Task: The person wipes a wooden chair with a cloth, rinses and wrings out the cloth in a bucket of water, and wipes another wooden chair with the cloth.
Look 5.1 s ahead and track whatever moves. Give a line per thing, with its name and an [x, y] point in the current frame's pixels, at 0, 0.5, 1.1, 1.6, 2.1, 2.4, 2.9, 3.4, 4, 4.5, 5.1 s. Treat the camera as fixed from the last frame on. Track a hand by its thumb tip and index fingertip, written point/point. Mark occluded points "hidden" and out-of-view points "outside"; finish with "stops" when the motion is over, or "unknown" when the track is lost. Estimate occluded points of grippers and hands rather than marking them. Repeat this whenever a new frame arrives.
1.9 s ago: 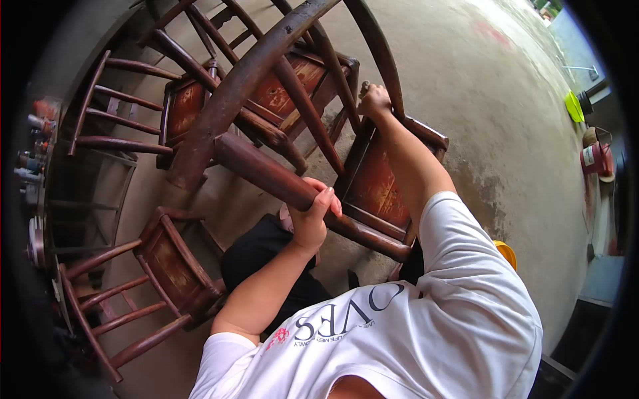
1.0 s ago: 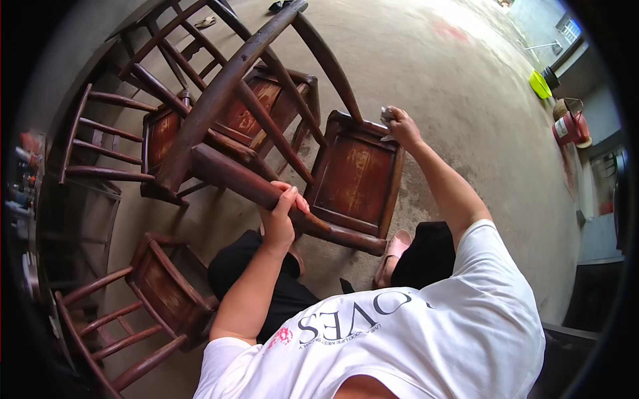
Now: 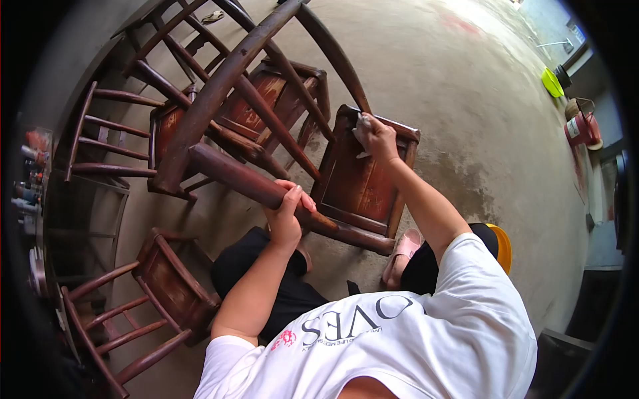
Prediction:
grey cloth: [361, 130] [373, 163] [355, 155] [356, 159] [355, 167] [358, 165] [357, 170] [359, 171] [352, 167] [355, 180] [356, 181]
dark red wooden chair: [319, 158] [319, 161] [319, 154] [320, 155] [327, 155] [332, 155] [325, 156] stops
right hand: [362, 128]/[360, 122] [377, 140]/[373, 126] [352, 126]/[352, 125] [357, 132]/[355, 125] [357, 137]/[352, 127] [361, 135]/[359, 130] [359, 139]/[362, 134] [364, 138]/[359, 129] [352, 134]/[348, 126] [352, 151]/[347, 136] [356, 152]/[346, 143]

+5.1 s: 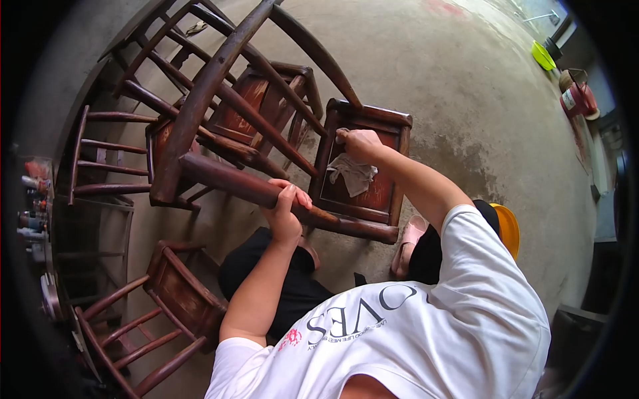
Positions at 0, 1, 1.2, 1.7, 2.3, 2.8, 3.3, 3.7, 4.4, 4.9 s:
grey cloth: [352, 173] [347, 164] [353, 164] [384, 169] [379, 182] [388, 165] [386, 172] [388, 161] [388, 163] [387, 178]
right hand: [349, 144]/[339, 136] [342, 133]/[341, 130] [357, 136]/[352, 132] [391, 142]/[393, 136] [391, 162]/[391, 160] [398, 138]/[399, 132] [396, 147]/[404, 144] [398, 136]/[405, 132] [396, 135]/[413, 130] [403, 155]/[414, 157]

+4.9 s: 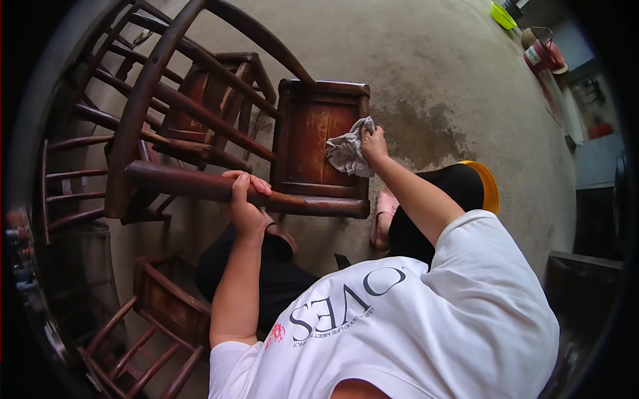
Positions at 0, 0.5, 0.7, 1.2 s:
grey cloth: [349, 151] [347, 111] [348, 104] [349, 153]
dark red wooden chair: [272, 137] [276, 127] [283, 128] [283, 134]
right hand: [363, 125]/[376, 125] [350, 78]/[357, 63] [363, 80]/[370, 69] [360, 140]/[370, 126]

